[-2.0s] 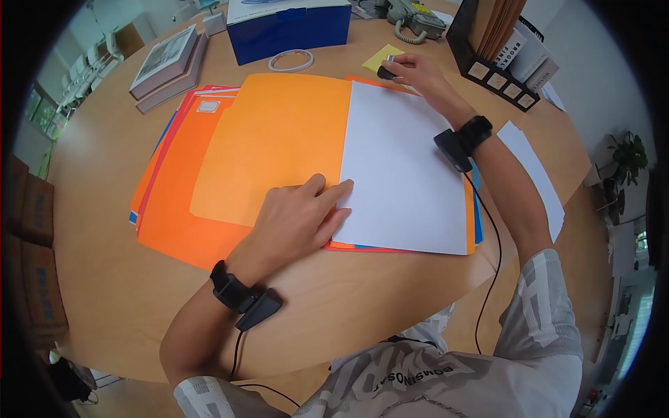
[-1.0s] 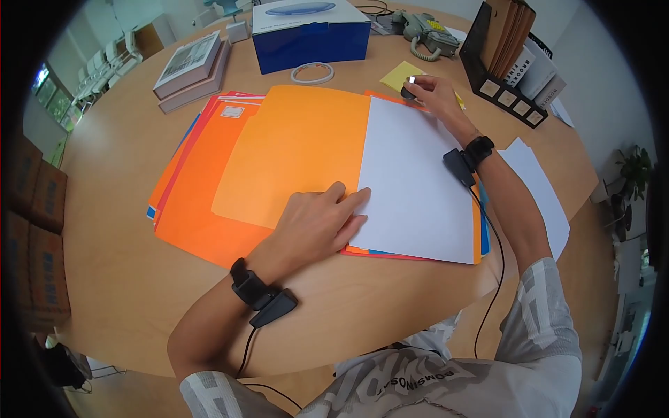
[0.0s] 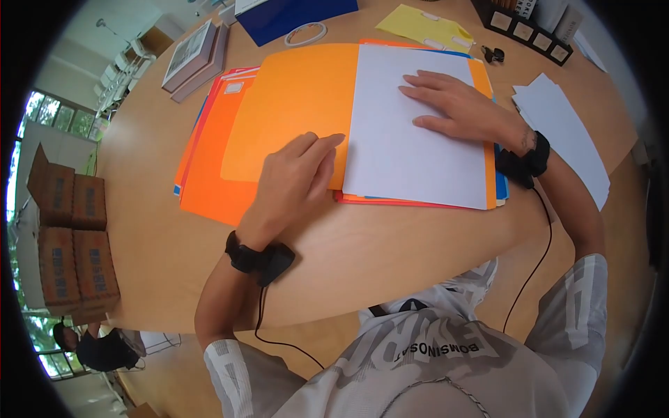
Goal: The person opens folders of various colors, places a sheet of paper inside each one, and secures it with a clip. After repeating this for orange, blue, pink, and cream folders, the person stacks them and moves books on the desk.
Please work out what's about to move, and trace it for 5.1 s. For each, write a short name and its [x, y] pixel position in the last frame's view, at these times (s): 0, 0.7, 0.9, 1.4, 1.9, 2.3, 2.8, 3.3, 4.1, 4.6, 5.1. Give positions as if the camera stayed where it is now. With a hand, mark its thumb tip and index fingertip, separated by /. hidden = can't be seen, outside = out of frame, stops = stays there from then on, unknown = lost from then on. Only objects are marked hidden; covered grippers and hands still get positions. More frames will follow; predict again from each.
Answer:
orange folder: [324, 117] [332, 96] [398, 92] [426, 127] [431, 127] [428, 128] [413, 158] [249, 125] [218, 135] stops
blue folder: [502, 186] [502, 186] [502, 186] [502, 186] [502, 186] [502, 186] [502, 186] [502, 186] [446, 123] [417, 126] [343, 123]
left hand: [330, 164]/[340, 144] [333, 172]/[348, 159] [393, 247]/[414, 245] [378, 188]/[389, 149] [378, 195]/[391, 157] [375, 186]/[379, 148] [360, 156]/[332, 150] [184, 111]/[185, 104] [446, 203]/[438, 146] [367, 111]/[369, 124] [277, 178]/[284, 216]
right hand: [419, 121]/[407, 89] [422, 121]/[411, 90] [451, 100]/[442, 83] [470, 49]/[466, 39] [423, 59]/[417, 45] [406, 82]/[396, 61] [437, 166]/[421, 132] [483, 77]/[463, 73] [494, 77]/[473, 77] [508, 67]/[501, 60] [462, 115]/[453, 94]

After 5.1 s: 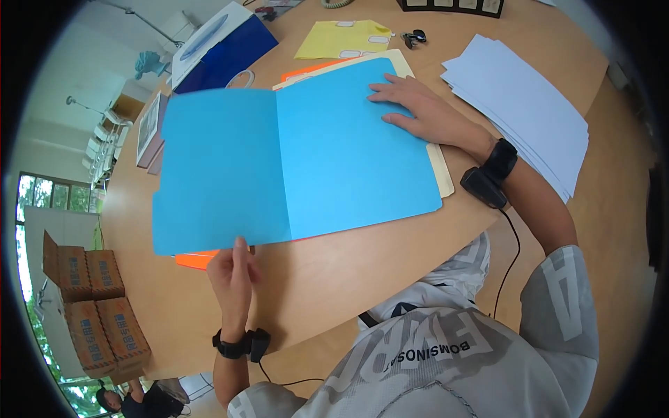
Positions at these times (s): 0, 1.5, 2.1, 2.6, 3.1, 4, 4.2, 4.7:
white paper sheet: [521, 107] [519, 97] [514, 98] [489, 91] [328, 168] [348, 151] [337, 149] [337, 149]
left hand: [228, 236]/[244, 264] [333, 238]/[325, 184] [322, 228]/[317, 185] [320, 223]/[316, 185] [307, 206]/[304, 185] [300, 201]/[293, 172] [301, 201]/[292, 171] [310, 205]/[298, 174]
right hand: [387, 117]/[374, 98] [497, 115]/[498, 104] [494, 102]/[503, 108] [496, 74]/[506, 83] [300, 167]/[314, 172] [364, 186]/[333, 158] [334, 180]/[315, 146] [340, 171]/[329, 133]

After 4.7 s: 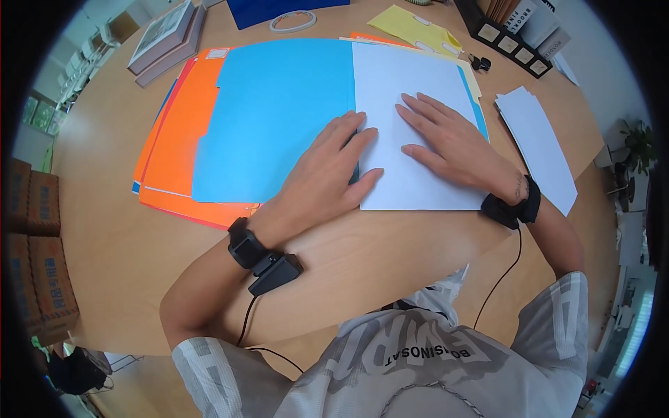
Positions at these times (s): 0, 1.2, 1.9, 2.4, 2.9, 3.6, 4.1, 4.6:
blue folder: [308, 120] [308, 120] [308, 120] [308, 120] [308, 120] [308, 120] [308, 111] [444, 126]
black binder clip: [480, 64] [483, 63] [372, 36] [390, 35] [486, 62] [487, 68] stops
left hand: [373, 172]/[372, 133] [370, 176]/[373, 138] [373, 176]/[376, 138] [373, 175]/[376, 139] [371, 175]/[377, 139] [337, 188]/[349, 150] [306, 186]/[325, 170] [372, 198]/[379, 170]
right hand: [408, 148]/[405, 108] [477, 66]/[483, 58] [367, 36]/[372, 34] [387, 33]/[390, 31] [480, 60]/[488, 64] unknown

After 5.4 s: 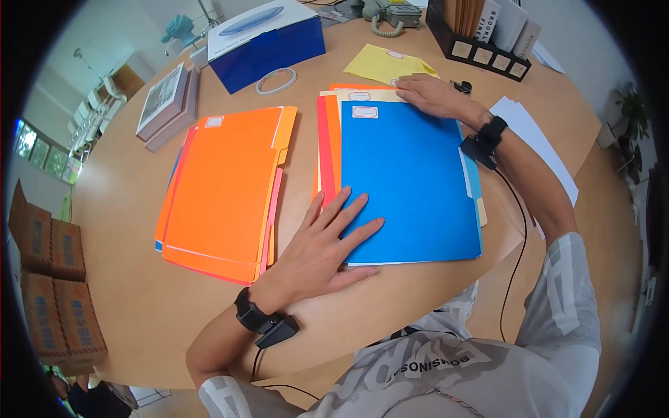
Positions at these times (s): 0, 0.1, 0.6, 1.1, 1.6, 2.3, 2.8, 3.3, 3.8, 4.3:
blue folder: [408, 183] [406, 181] [404, 181] [381, 196] [201, 214] stops
cream folder: [376, 96] [376, 96] [376, 96] [376, 96] [376, 96] [419, 166] [360, 158] [319, 165] stops
white paper sheet: [538, 146] [538, 146] [538, 146] [538, 146] [538, 146] [538, 146] [538, 146] [538, 146] [538, 146] [527, 157]
left hand: [373, 275]/[379, 223] [374, 271]/[378, 222] [348, 230]/[332, 200] [330, 204]/[318, 210] [171, 199]/[171, 200] [418, 235]/[415, 195] [333, 188]/[335, 198] [325, 262]/[319, 279] [350, 230]/[353, 199] [350, 229]/[354, 200]
right hand: [399, 95]/[395, 82] [392, 105]/[384, 90] [422, 156]/[409, 130] [428, 193]/[410, 163] [463, 118]/[445, 125] [476, 114]/[457, 116] [440, 154]/[445, 165] [442, 155]/[442, 164] [514, 134]/[513, 142] [511, 159]/[518, 163]

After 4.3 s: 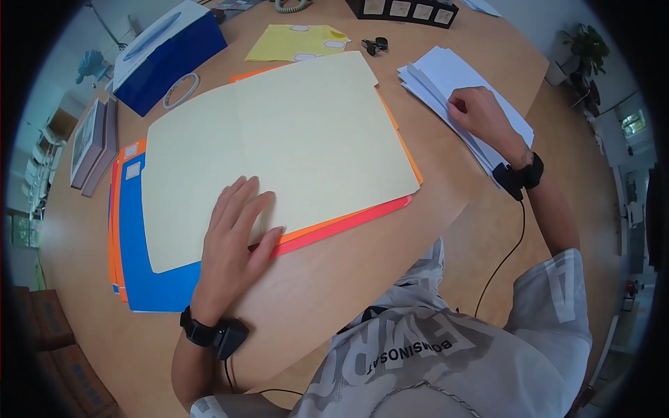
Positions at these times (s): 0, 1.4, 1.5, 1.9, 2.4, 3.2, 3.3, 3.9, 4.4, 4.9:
black binder clip: [374, 46] [374, 46] [374, 46] [374, 46] [374, 46] [376, 41] [381, 42] [242, 61] [271, 54] [338, 24]
white paper sheet: [467, 102] [315, 141] stops
left hand: [271, 230]/[266, 198] [286, 240]/[266, 193] stops
right hand: [449, 108]/[458, 111] [277, 137]/[267, 102] [270, 135]/[259, 101] [274, 134]/[265, 100] [289, 89]/[284, 72] [369, 43]/[375, 34] [373, 47]/[382, 38] [236, 61]/[243, 54] [263, 55]/[272, 47] [332, 26]/[341, 21]

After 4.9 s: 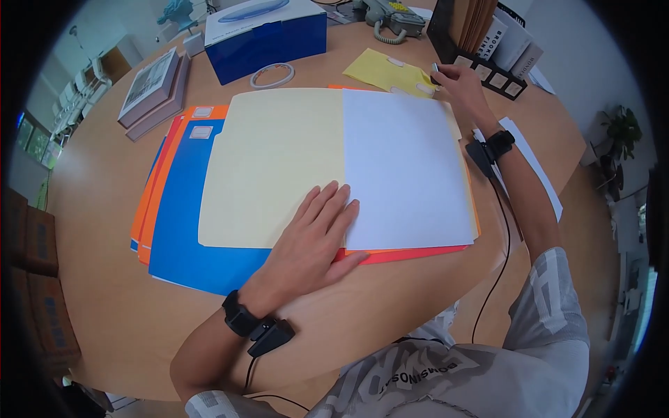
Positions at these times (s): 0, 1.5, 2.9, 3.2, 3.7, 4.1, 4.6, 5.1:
cream folder: [308, 167] [303, 161] [392, 183] [396, 197] [399, 191] [396, 194] [401, 196] [392, 202]
black binder clip: [436, 74] [465, 105] stops
left hand: [360, 253]/[353, 205] [289, 230]/[307, 213] [364, 262]/[361, 219] [359, 251]/[357, 214] [362, 250]/[358, 211] [383, 279]/[377, 225] [372, 273]/[388, 256] [384, 295]/[390, 243]
right hand: [431, 75]/[436, 71] [406, 176]/[400, 141] [409, 115]/[413, 104] [415, 97]/[409, 80] [396, 116]/[375, 105] [429, 127]/[412, 111] [479, 116]/[463, 115] [456, 140]/[443, 129]

